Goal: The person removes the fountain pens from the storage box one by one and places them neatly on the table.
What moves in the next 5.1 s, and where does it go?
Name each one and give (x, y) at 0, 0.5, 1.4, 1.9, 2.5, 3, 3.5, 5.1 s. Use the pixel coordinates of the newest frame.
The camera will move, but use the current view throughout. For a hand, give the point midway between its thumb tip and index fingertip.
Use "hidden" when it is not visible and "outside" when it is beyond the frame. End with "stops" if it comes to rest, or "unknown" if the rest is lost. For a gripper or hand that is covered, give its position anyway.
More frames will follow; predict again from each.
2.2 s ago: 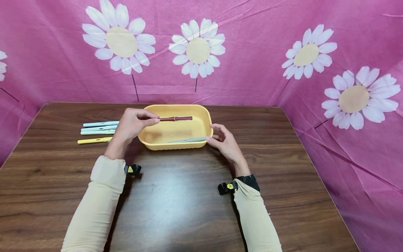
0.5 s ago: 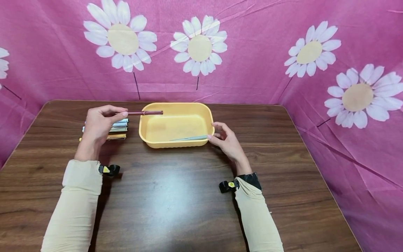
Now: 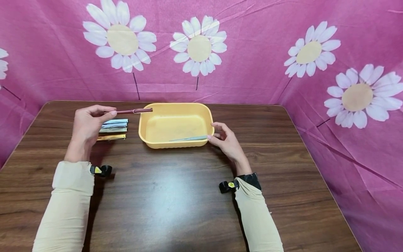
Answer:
burgundy fountain pen: (130, 111) (120, 112) (112, 116) (109, 116) (109, 117) (108, 117) (107, 116) (102, 119)
left hand: (118, 109) (107, 111) (98, 114) stops

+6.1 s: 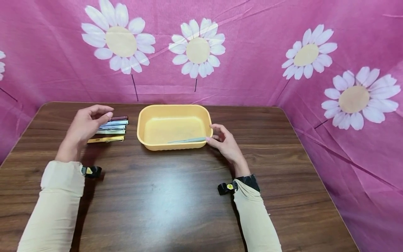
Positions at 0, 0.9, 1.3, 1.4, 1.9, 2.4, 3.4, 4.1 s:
left hand: (114, 112) (138, 115) (146, 118) (147, 118) (152, 118) (164, 123) (176, 133) (180, 141)

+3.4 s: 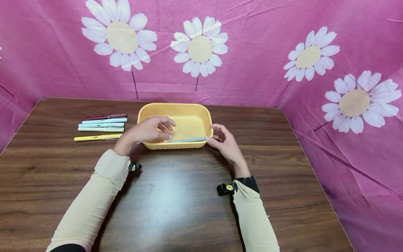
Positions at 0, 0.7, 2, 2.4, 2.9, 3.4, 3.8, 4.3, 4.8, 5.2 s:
gray-green fountain pen: (188, 140) (189, 140) (189, 140) (187, 141) (187, 139) (188, 128) (186, 124) (183, 123) (177, 122) (173, 122)
left hand: (177, 133) (180, 140) (181, 142) (181, 141) (181, 140) (182, 129) (180, 125) (175, 123) (169, 123) (165, 123)

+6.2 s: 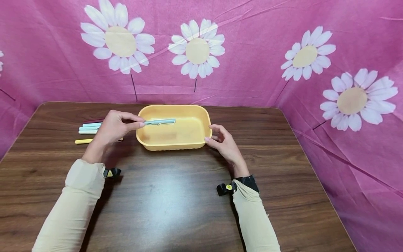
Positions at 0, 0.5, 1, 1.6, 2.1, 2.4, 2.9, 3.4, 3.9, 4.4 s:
gray-green fountain pen: (156, 122) (145, 123) (136, 123) (128, 127) (118, 128) (114, 133) (106, 139) stops
yellow fountain pen: (84, 141) (84, 141) (84, 141) (84, 141) (84, 141) (84, 141) (97, 138) (107, 136) stops
left hand: (146, 123) (135, 123) (125, 124) (116, 128) (107, 132) (101, 136) (94, 143) (94, 143) (94, 140) (95, 140)

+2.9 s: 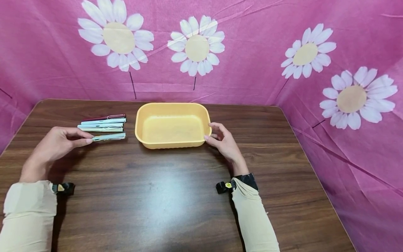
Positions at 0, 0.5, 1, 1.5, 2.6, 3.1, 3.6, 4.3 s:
left hand: (93, 141) (93, 142) (93, 138) (94, 138) (91, 136) (93, 131) (110, 125) (153, 133)

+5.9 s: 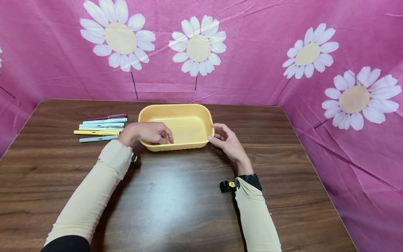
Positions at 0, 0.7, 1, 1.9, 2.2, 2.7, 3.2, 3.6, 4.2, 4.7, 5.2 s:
reddish-brown fountain pen: hidden (188, 141) (188, 139) (187, 128) (184, 126) (177, 124) (172, 123) (167, 123) (158, 123) (149, 125) (140, 127)
left hand: (172, 144) (177, 143) (178, 141) (176, 125) (173, 123) (164, 122) (158, 122) (152, 122) (143, 122) (133, 122) (124, 126)

